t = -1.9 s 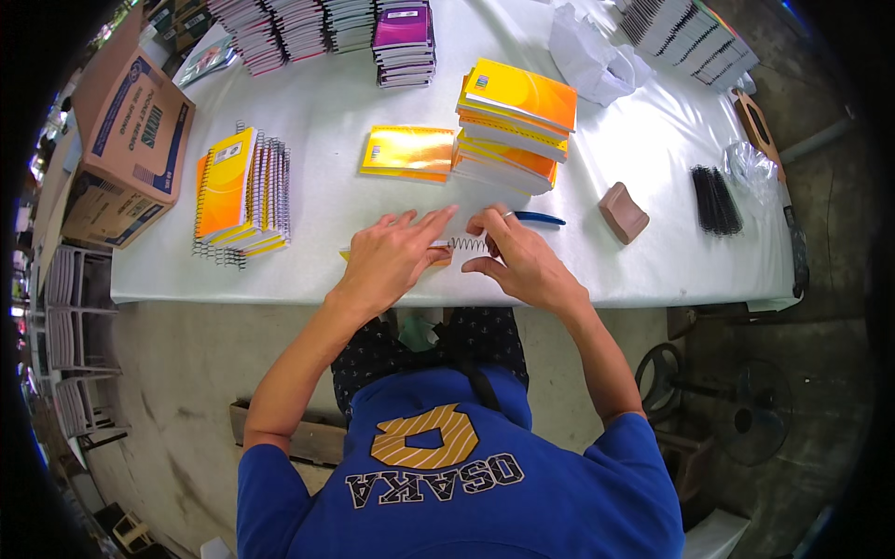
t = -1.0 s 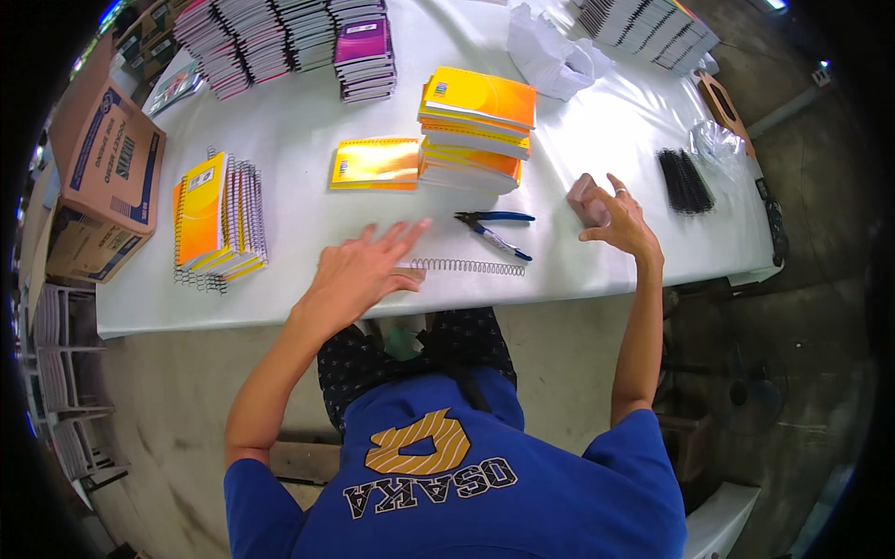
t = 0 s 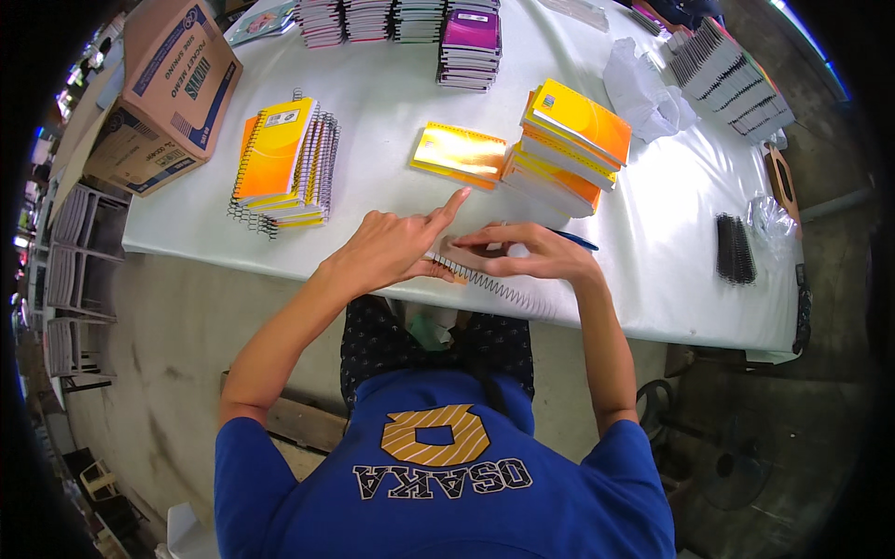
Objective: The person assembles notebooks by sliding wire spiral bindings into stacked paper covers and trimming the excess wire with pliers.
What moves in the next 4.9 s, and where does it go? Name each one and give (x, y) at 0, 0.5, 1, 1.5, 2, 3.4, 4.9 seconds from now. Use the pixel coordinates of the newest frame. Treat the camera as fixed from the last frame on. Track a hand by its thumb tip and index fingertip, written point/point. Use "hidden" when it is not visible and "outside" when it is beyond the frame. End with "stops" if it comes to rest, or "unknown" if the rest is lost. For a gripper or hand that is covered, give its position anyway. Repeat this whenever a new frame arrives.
yellow-orange notebook: (431, 267) (421, 260) (425, 255) (423, 257) (419, 212) (405, 213) (270, 148)
black wire spiral: (489, 284) (467, 267) (457, 247) (437, 251) (425, 201) (422, 202) (299, 139)
brown block: (473, 253) (452, 235) (449, 228) (433, 228) (664, 248) stops
blue-handled pliers: (568, 238) (568, 238) (568, 238) (568, 238) (568, 238) (478, 240) (515, 211)
left hand: (445, 282)/(461, 190) (411, 266)/(420, 171) (419, 255)/(387, 169) (414, 252)/(384, 179) (415, 223)/(413, 194) (415, 227)/(404, 181) (224, 140)/(210, 124)
right hand: (498, 275)/(465, 246) (468, 247)/(444, 225) (466, 235)/(440, 218) (447, 239)/(430, 221) (649, 258)/(665, 239) (494, 240)/(477, 231) (319, 65)/(336, 77)

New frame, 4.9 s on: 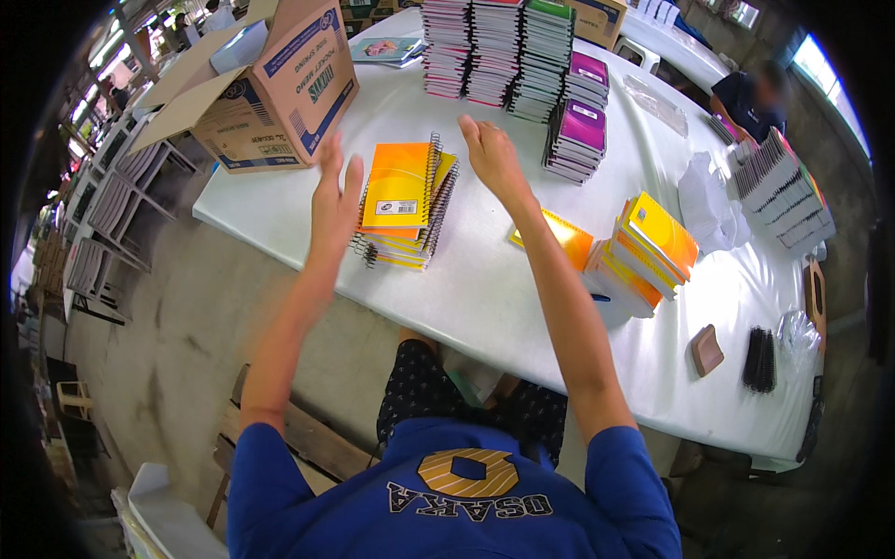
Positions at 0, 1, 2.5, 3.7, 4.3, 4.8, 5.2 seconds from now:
yellow-orange notebook: (562, 238) (510, 277) (565, 330) (539, 328) (533, 327) (537, 338) (521, 330)
black wire spiral: hidden hidden hidden (574, 329) (596, 333) (565, 367) (570, 348)
brown block: (706, 349) (706, 349) (706, 349) (706, 349) (706, 349) (704, 346) (576, 330)
left hand: (359, 159)/(341, 136) (497, 278)/(491, 236) (537, 331)/(562, 305) (547, 332)/(569, 298) (549, 338)/(567, 311) (521, 346)/(552, 306) (504, 336)/(541, 289)
right hand: (458, 121)/(464, 136) (523, 290)/(520, 265) (754, 337)/(755, 341) (572, 339)/(571, 327) (565, 336)/(570, 322) (697, 368)/(710, 340) (588, 347)/(567, 322)

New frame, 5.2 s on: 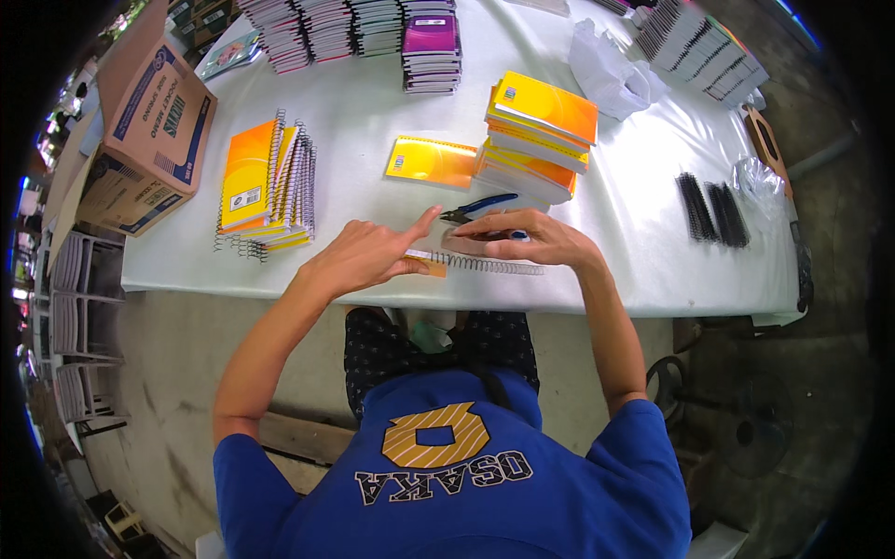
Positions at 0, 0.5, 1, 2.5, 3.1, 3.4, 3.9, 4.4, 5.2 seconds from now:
yellow-orange notebook: (417, 264) (409, 269) (410, 262) (410, 236) (414, 242) (400, 218) (382, 206) (389, 204) (244, 178)
black wire spiral: (485, 264) (474, 256) (484, 264) (426, 230) (424, 232) (399, 206) (387, 200) (396, 200) (220, 191)
brown block: (475, 243) (462, 241) (457, 245) (419, 205) (579, 233) (639, 235) stops
blue-handled pliers: (477, 212) (477, 212) (477, 212) (477, 212) (477, 212) (477, 212) (435, 238) (427, 265) (488, 209)
left hand: (415, 276)/(436, 214) (423, 270)/(431, 198) (420, 265)/(432, 193) (400, 234)/(360, 169) (392, 240)/(397, 198) (388, 236)/(384, 198) (390, 228)/(372, 187) (392, 232)/(380, 182) (229, 156)/(227, 134)
right hand: (495, 258)/(468, 238) (479, 248)/(454, 229) (483, 245)/(453, 225) (424, 209)/(409, 204) (584, 255)/(574, 225) (572, 236)/(583, 214) (454, 256)/(439, 222) (430, 262)/(410, 251) (323, 147)/(273, 133)

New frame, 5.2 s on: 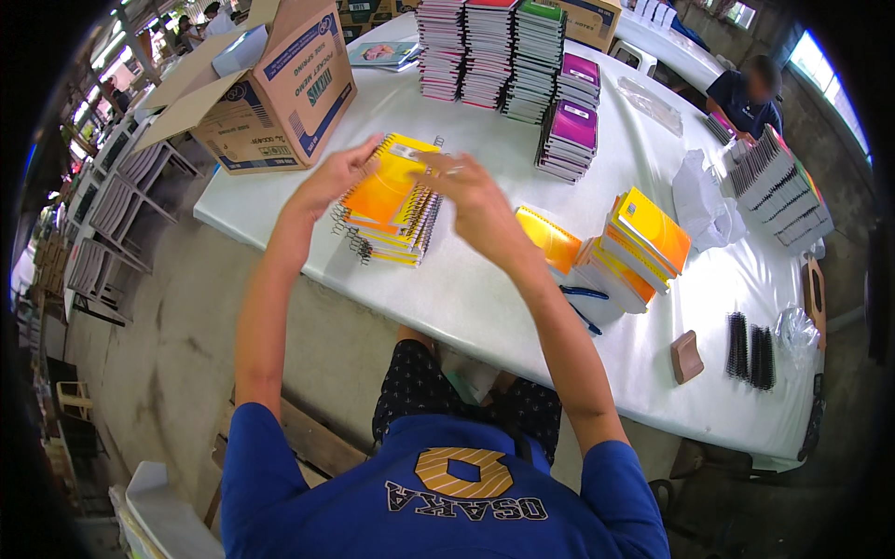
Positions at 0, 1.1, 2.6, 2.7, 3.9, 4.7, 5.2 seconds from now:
yellow-orange notebook: (550, 239) (527, 315) (536, 317) (531, 317) (523, 318) (514, 307) (508, 302)
black wire spiral: hidden hidden (631, 330) (599, 325) (580, 330) (592, 330) (588, 320)
left hand: (375, 153)/(373, 130) (499, 323)/(517, 282) (537, 321)/(561, 290) (541, 319)/(569, 291) (543, 328)/(569, 301) (553, 324)/(571, 302) (554, 316)/(565, 301)
right hand: (469, 189)/(434, 157) (541, 328)/(543, 315) (688, 323)/(692, 310) (601, 333)/(608, 317) (568, 328)/(573, 318) (460, 384)/(464, 366) (499, 370)/(504, 356)

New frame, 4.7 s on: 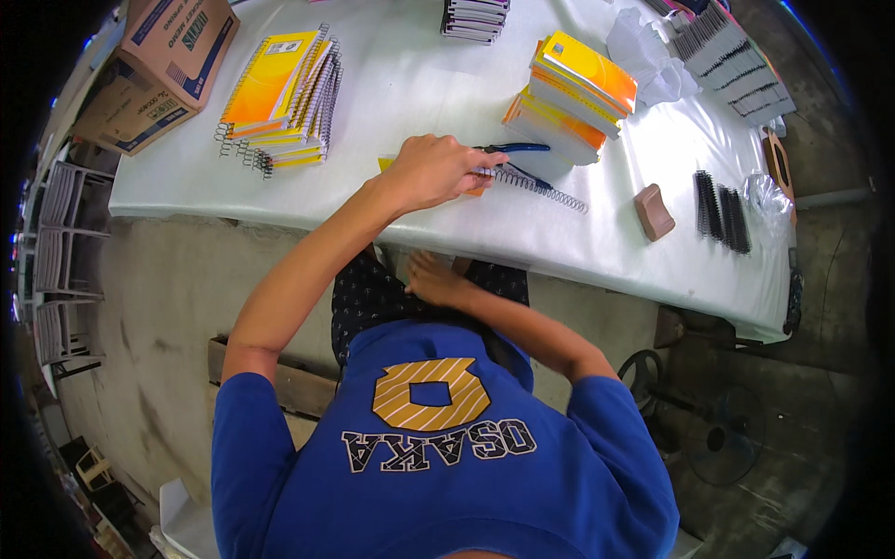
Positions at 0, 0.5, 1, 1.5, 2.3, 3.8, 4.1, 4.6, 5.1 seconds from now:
yellow-orange notebook: (436, 177) (430, 174) (421, 188) (437, 191) (442, 203) (450, 182) (447, 178) (462, 181) (462, 177)
black wire spiral: (534, 187) (528, 178) (520, 205) (513, 198) (486, 197) (464, 171) (453, 160) (465, 172) (468, 166)
brown block: (653, 212) (653, 212) (653, 212) (657, 207) (503, 180) (456, 151) (516, 168) (655, 215) (651, 216)
left hand: (487, 188)/(503, 161) (486, 179)/(496, 162) (477, 207)/(495, 178) (432, 192)/(460, 150) (430, 208)/(454, 144) (434, 180)/(397, 103) (428, 172)/(422, 119) (433, 182)/(446, 149) (438, 177)/(452, 147)
right hand: (410, 283)/(410, 263) (448, 258)/(450, 243) (478, 330)/(467, 323) (650, 228)/(662, 211) (558, 187)/(505, 177) (474, 152)/(460, 147) (547, 190)/(528, 162) (650, 223)/(666, 215) (374, 368)/(356, 312)

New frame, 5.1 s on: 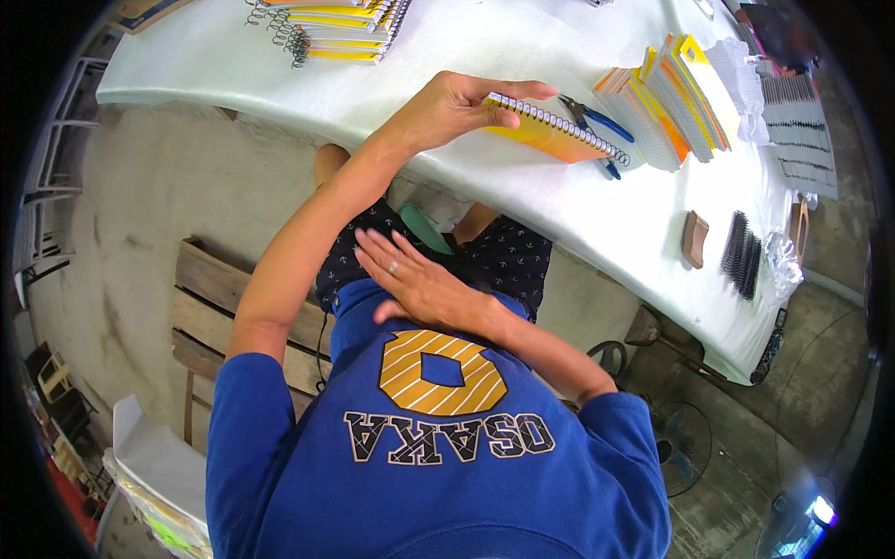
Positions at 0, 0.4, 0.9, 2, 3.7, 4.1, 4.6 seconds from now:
yellow-orange notebook: (547, 134) (547, 131) (544, 130) (520, 124) (502, 27) outside outside
black wire spiral: (559, 124) (561, 121) (564, 120) (519, 107) (522, 35) outside outside
blue-handled pliers: (594, 126) (594, 126) (594, 126) (594, 126) (602, 136) (630, 128) (630, 128)
left hand: (521, 124)/(544, 96) (533, 122)/(554, 93) (540, 120)/(560, 92) (510, 116)/(531, 88) (475, 57)/outside (371, 3)/outside outside
right hand: (376, 319)/(366, 250) (390, 236)/(390, 187) (463, 195)/(474, 178) (538, 120)/(529, 109) (588, 143)/(577, 119) (529, 58)/(525, 26) outside

